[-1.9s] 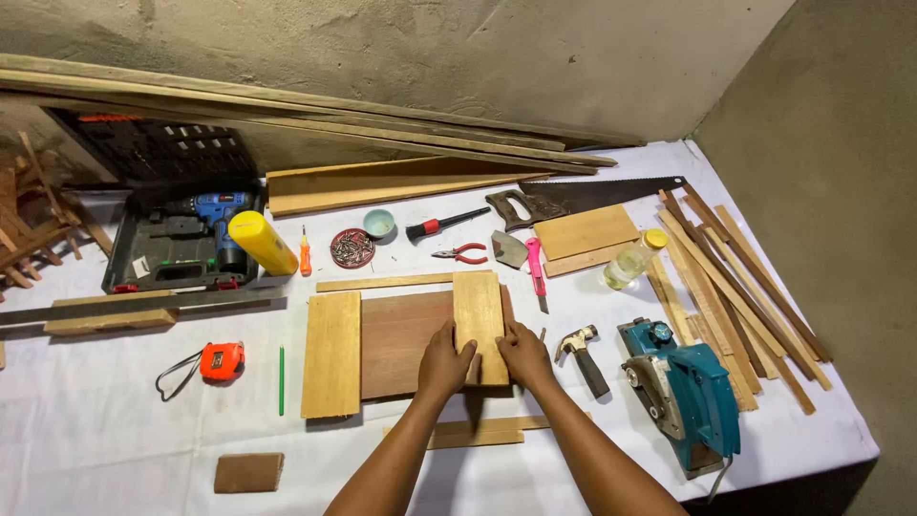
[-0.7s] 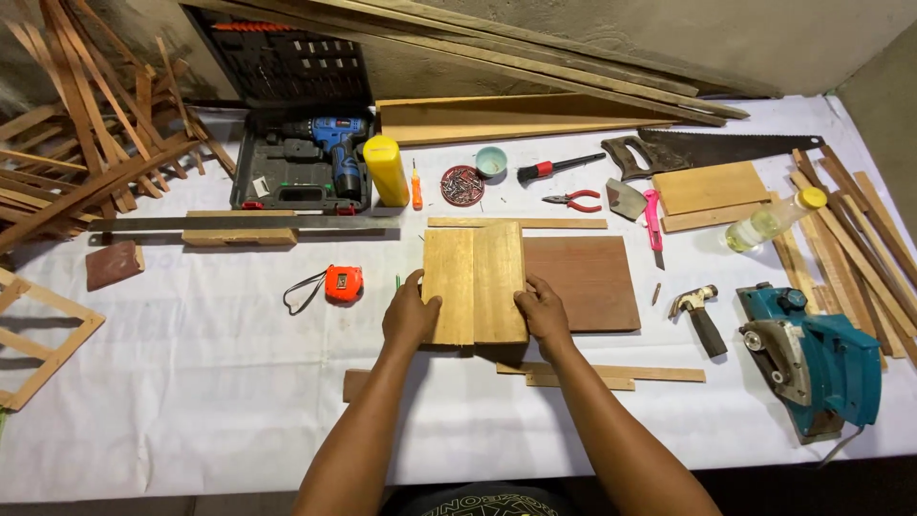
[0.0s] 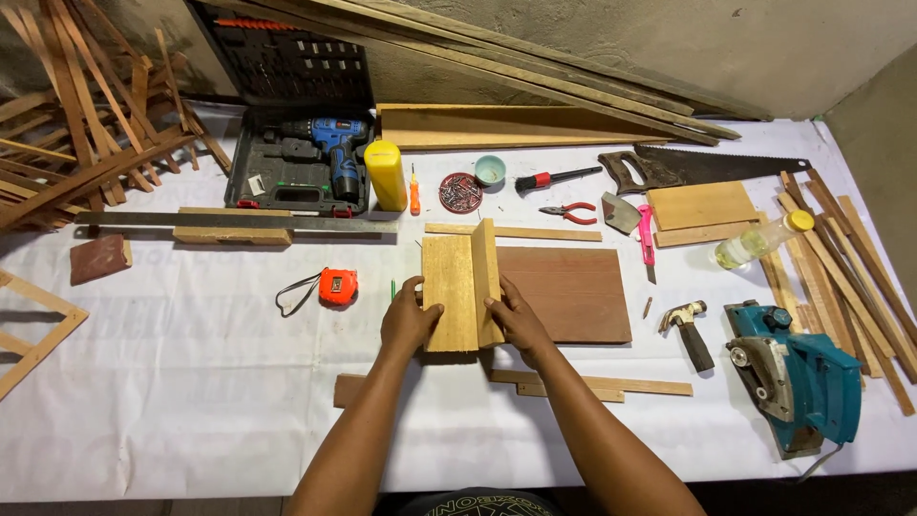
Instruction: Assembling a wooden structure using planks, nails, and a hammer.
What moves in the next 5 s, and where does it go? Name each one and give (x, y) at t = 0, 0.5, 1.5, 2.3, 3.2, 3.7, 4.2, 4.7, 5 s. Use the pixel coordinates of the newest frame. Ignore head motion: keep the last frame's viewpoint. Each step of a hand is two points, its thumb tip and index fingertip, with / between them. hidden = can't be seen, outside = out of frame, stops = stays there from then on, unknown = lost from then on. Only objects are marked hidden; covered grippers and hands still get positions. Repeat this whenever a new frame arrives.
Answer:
light wooden plank: (487, 284) (508, 272) (506, 277) (507, 280) (517, 290) stops
light wooden plank: (449, 292) (475, 281) (471, 279) (474, 282) (480, 298) stops
left hand: (442, 308)/(420, 279) (471, 301)/(446, 269) (503, 349)/(495, 297) (507, 350)/(484, 294) (494, 263)/(489, 252) (464, 197)/(460, 187) (470, 202)/(465, 197) (456, 190)/(457, 186) (456, 196)/(454, 190)
right hand: (487, 299)/(495, 274) (506, 289)/(515, 264) (507, 294)/(514, 273) (512, 283)/(512, 274) (540, 251)/(535, 248) (496, 187)/(494, 183) (482, 202)/(483, 201) (481, 205)/(484, 204) (475, 202)/(476, 197)

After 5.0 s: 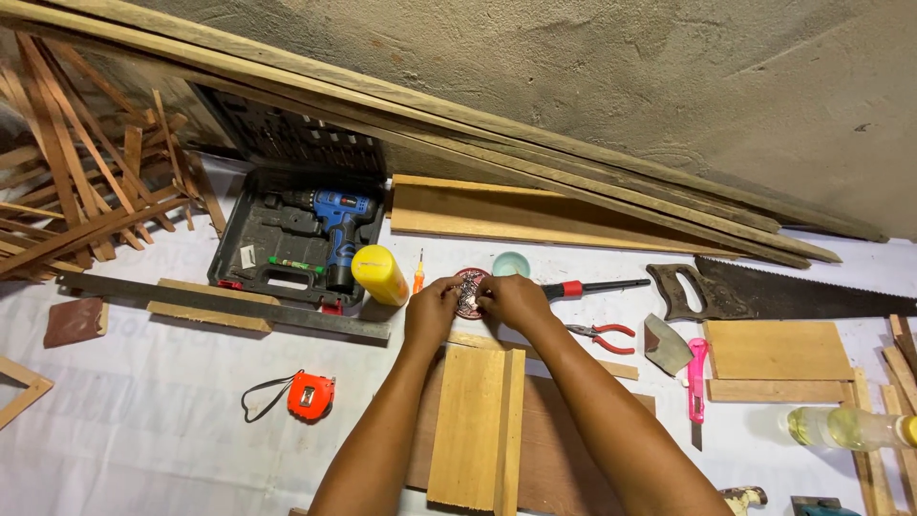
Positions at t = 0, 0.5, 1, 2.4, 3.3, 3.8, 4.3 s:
left hand: (458, 291)/(458, 281) (464, 291)/(461, 278) (484, 317)/(488, 306) (465, 299)/(458, 287) (464, 285)/(462, 281) (470, 289)/(468, 281) (469, 287)/(472, 279)
right hand: (479, 300)/(482, 293) (474, 297)/(477, 292) (510, 325)/(509, 325) (484, 302)/(487, 291) (482, 291)/(489, 285) (480, 293)/(481, 284) (487, 290)/(492, 288)

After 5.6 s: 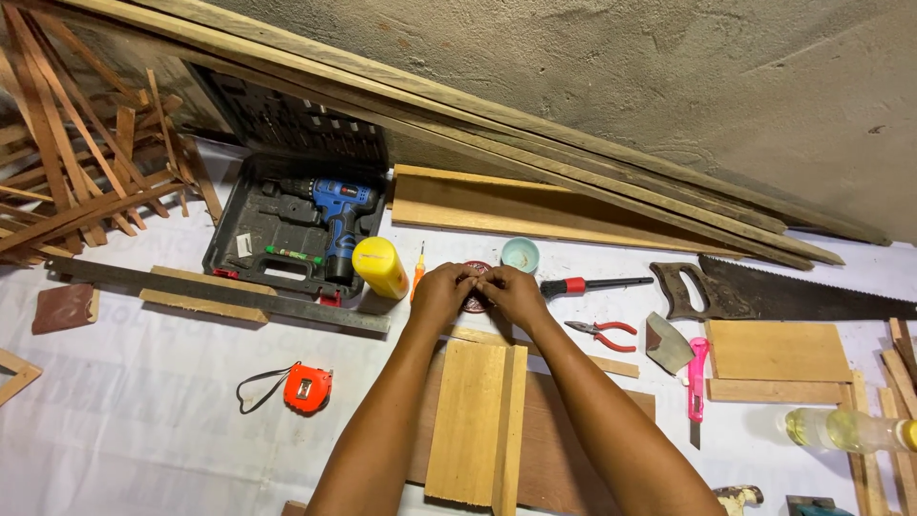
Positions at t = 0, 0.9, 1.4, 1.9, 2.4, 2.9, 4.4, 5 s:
left hand: (473, 281)/(472, 274) (466, 430)/(468, 410) outside/(476, 458) (485, 515)/(481, 433) (486, 511)/(485, 435) (485, 507)/(488, 434) (487, 507)/(487, 431) (487, 514)/(485, 436)
right hand: (478, 284)/(481, 282) (530, 428)/(534, 423) (522, 494)/(523, 486) (512, 511)/(515, 501) (511, 509)/(515, 499) (513, 488)/(517, 483) (510, 499)/(512, 485) (508, 515)/(514, 496)

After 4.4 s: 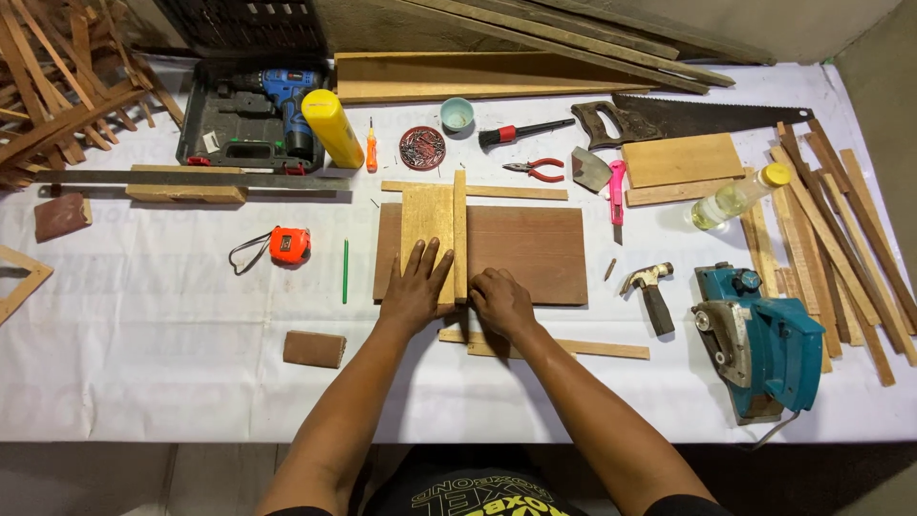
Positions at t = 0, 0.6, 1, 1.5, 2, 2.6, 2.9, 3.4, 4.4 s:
light wooden plank: (460, 236) (460, 236) (460, 236) (460, 236) (460, 236) (460, 236) (460, 236) (460, 236) (442, 237)
left hand: (458, 310)/(449, 251) (458, 313)/(447, 254) (459, 312)/(447, 253) (457, 313)/(446, 253) (459, 312)/(448, 251) (464, 314)/(448, 253) (456, 305)/(443, 252) (424, 265)/(411, 234) (463, 258)/(434, 214)
right hand: (472, 292)/(473, 286) (472, 302)/(476, 291) (473, 299)/(475, 294) (472, 298)/(475, 293) (472, 297)/(474, 288) (470, 297)/(474, 288) (488, 271)/(482, 265) (477, 253)/(475, 248) (470, 246)/(470, 237)

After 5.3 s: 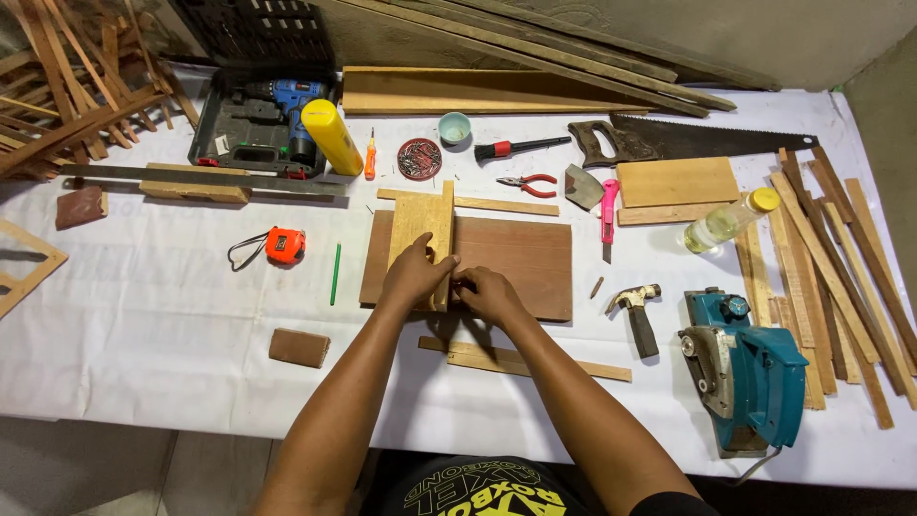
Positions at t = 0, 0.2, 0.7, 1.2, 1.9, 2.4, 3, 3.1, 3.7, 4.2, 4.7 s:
light wooden plank: (446, 244) (442, 242) (415, 250) (412, 246) (404, 237) (405, 234) (401, 244) (401, 244) (401, 244) (401, 244) (411, 241)
claw hammer with black handle: (639, 318) (639, 318) (639, 318) (639, 318) (639, 318) (639, 318) (639, 318) (639, 318) (627, 306) (521, 284) (442, 293)
small metal nail: hidden hidden hidden hidden (435, 273) (427, 277) (497, 275) (533, 277) hidden hidden (428, 286)
left hand: (458, 259)/(425, 233) (445, 258)/(425, 238) (395, 261)/(394, 253) (389, 256)/(388, 244) (417, 289)/(417, 271) (423, 287)/(421, 280) (491, 291)/(493, 266) (524, 293)/(524, 271) (613, 294)/(621, 284) (507, 272)/(505, 249) (426, 290)/(423, 281)
right hand: (460, 292)/(456, 278) (459, 283)/(455, 274) (436, 261)/(441, 245) (431, 257)/(441, 237) (438, 262)/(443, 256) (434, 275)/(434, 272) (502, 276)/(504, 270) (536, 280)/(538, 272) (627, 323)/(635, 296) (511, 292)/(518, 260) (438, 300)/(443, 276)

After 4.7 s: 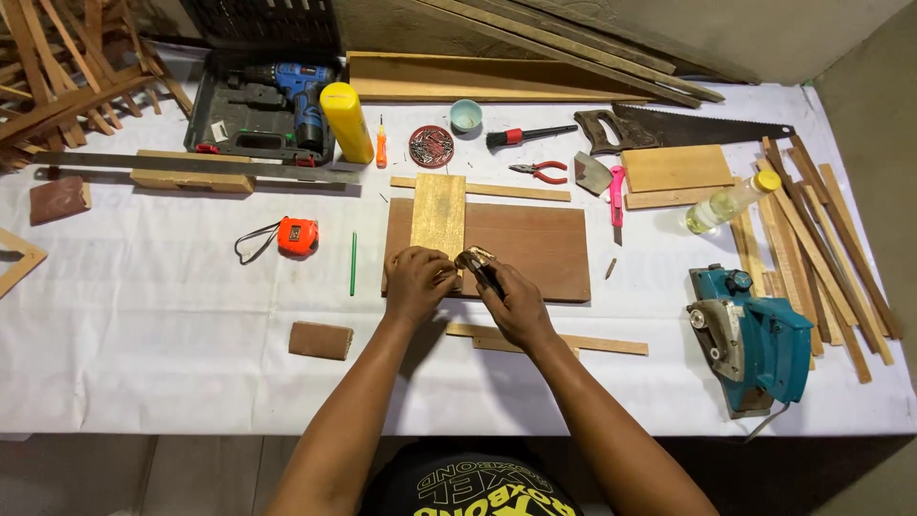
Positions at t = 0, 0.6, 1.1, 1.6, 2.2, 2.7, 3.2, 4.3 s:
claw hammer with black handle: (489, 278) (488, 274) (494, 276) (493, 276) (577, 285) (626, 302) (636, 310) (636, 310)
orange tape measure: (297, 236) (297, 236) (297, 236) (297, 236) (297, 236) (297, 236) (297, 236) (321, 209)
left hand: (455, 279)/(451, 269) (460, 276)/(453, 275) (464, 278)/(455, 266) (462, 275)/(457, 273) (553, 287)/(546, 254) (609, 310)/(614, 287) (522, 258)/(524, 239) (331, 215)/(327, 202)
right hand: (481, 286)/(484, 262) (480, 282)/(485, 262) (488, 283)/(492, 253) (484, 284)/(492, 262) (571, 300)/(584, 269) (623, 322)/(631, 291) (531, 255)/(528, 228) (326, 207)/(331, 196)

